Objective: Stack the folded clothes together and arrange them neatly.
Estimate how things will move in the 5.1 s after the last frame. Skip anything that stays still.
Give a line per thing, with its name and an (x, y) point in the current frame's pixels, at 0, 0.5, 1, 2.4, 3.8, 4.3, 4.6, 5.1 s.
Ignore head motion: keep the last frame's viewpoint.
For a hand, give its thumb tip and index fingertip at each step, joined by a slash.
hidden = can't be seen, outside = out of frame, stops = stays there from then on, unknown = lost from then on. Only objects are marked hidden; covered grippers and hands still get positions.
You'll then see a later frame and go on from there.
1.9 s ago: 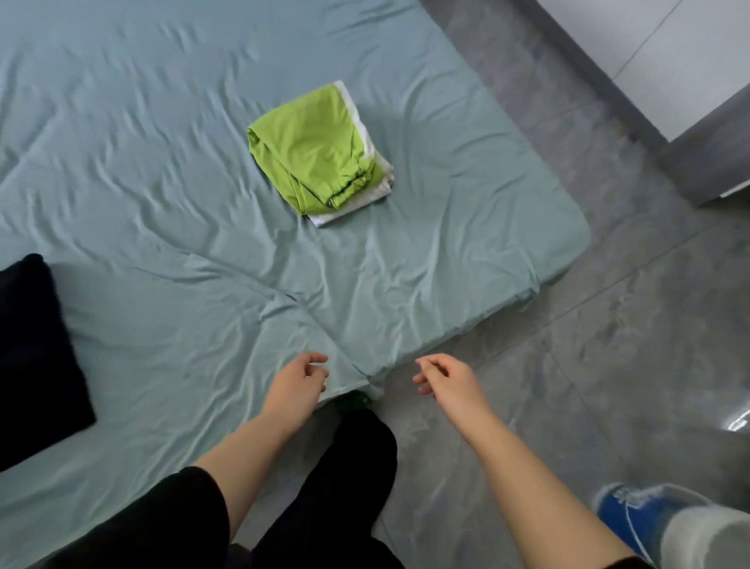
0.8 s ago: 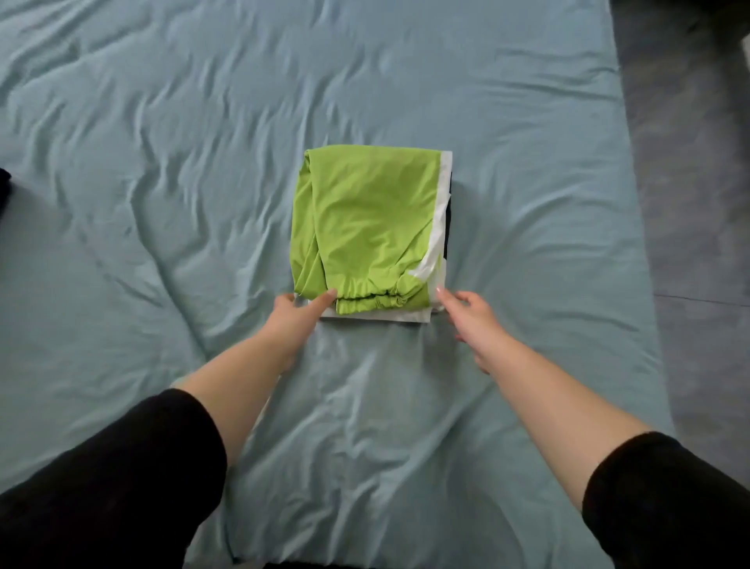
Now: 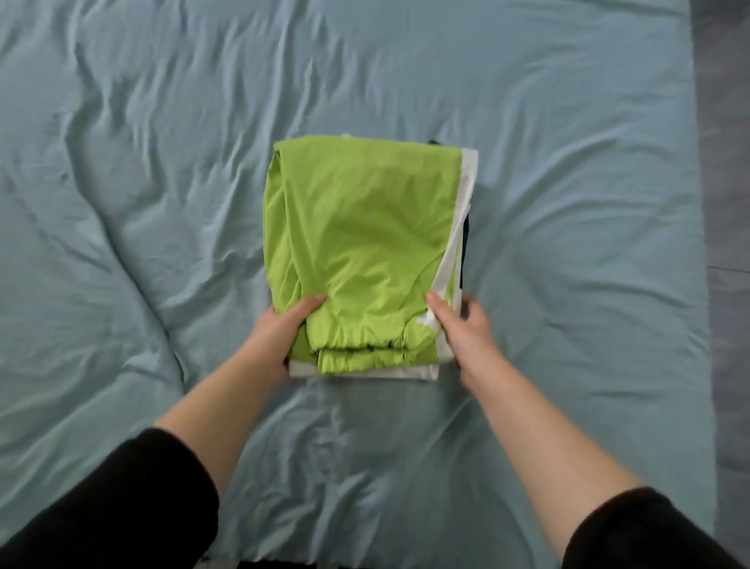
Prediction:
lime green folded clothes pile: (368, 255) (366, 396) (381, 482) hidden hidden outside outside outside
left hand: (326, 298)/(311, 298) (319, 405)/(294, 376) (335, 465)/(309, 443) unknown
right hand: (425, 296)/(443, 295) (426, 410)/(445, 391) (452, 462)/(468, 453) unknown

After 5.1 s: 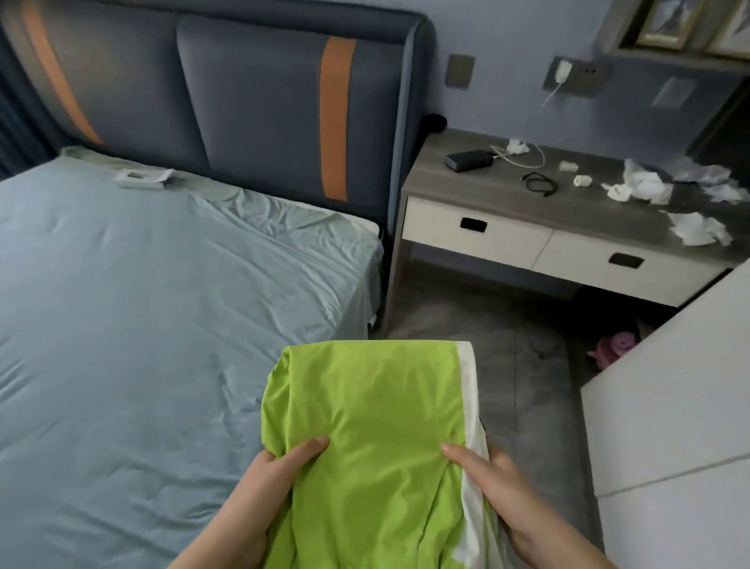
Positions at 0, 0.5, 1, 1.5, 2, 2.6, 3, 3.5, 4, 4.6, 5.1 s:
lime green folded clothes pile: (375, 460) (302, 328) (239, 333) (270, 351) (279, 355) (275, 351) (275, 351) (275, 351) hidden hidden hidden
left hand: (331, 446)/(320, 437) (268, 321)/(264, 333) (204, 336)/(201, 351) (252, 364)/(248, 389) (265, 382)/(240, 410) (269, 377)/(237, 381) (280, 391)/(277, 396) outside/(356, 556) outside outside unknown
right hand: (439, 448)/(441, 441) (343, 308)/(351, 316) (266, 310)/(270, 312) (286, 331)/(286, 325) (300, 331)/(298, 318) (282, 336)/(269, 330) (277, 332)/(281, 336) (303, 434)/(314, 431) outside outside unknown

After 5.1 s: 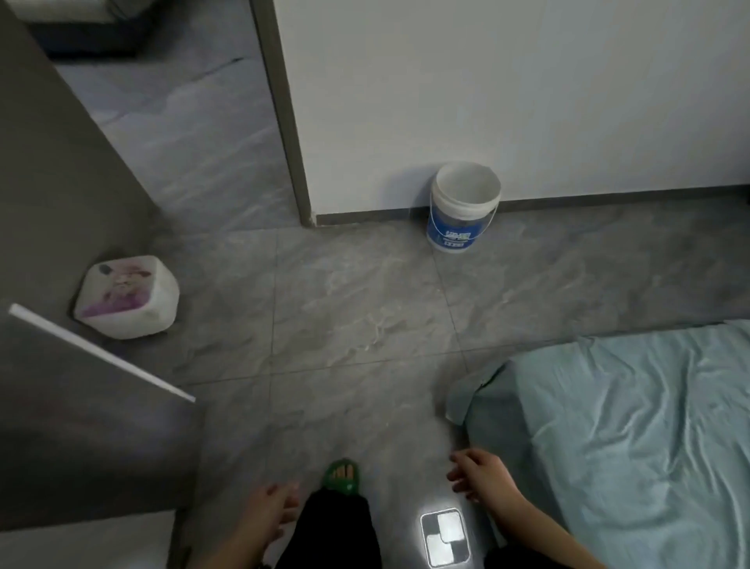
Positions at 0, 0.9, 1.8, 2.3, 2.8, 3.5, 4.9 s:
left hand: (291, 491)/(297, 500) (422, 234)/(426, 233) (588, 163)/(589, 164) (654, 165)/(653, 168) (728, 139)/(723, 143) outside outside
right hand: (456, 464)/(450, 471) (536, 281)/(533, 283) (596, 256)/(597, 257) (708, 228)/(705, 231) outside outside outside

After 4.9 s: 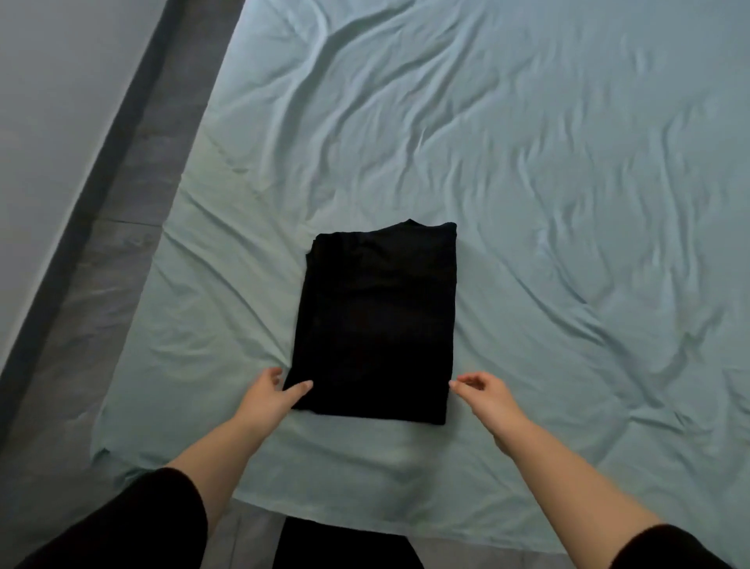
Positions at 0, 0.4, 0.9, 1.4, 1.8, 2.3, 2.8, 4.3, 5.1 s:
black folded garment: (377, 323) (377, 319) (382, 349) (452, 476) outside hidden hidden outside outside
left hand: (309, 385)/(281, 376) (347, 296)/(335, 303) (354, 329)/(349, 336) (437, 402)/(423, 391) outside unknown
right hand: (449, 383)/(456, 382) (424, 309)/(427, 313) (422, 349)/(428, 354) (534, 501)/(518, 478) outside unknown

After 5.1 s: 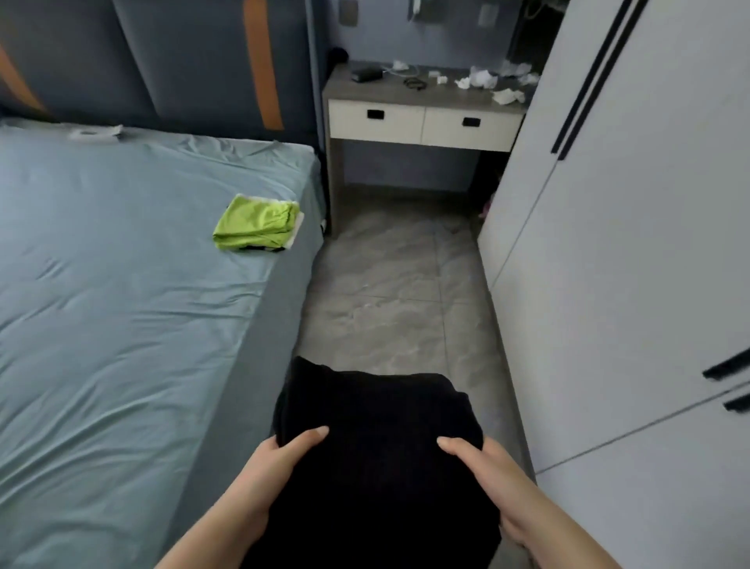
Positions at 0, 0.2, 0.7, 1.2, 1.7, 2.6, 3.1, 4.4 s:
black folded garment: (377, 472) (359, 404) (327, 266) (323, 201) (297, 176) (262, 167) (254, 204) (260, 208)
left hand: (332, 434)/(329, 441) (312, 378)/(312, 387) (294, 246)/(297, 261) (294, 193)/(295, 207) (270, 172)/(273, 186) (239, 168)/(240, 179) (240, 208)/(239, 221) (257, 207)/(237, 211)
right hand: (439, 439)/(434, 431) (407, 369)/(401, 366) (361, 240)/(363, 246) (344, 182)/(344, 189) (305, 158)/(301, 164) (258, 153)/(257, 159) (255, 186)/(257, 195) (259, 206)/(247, 202)

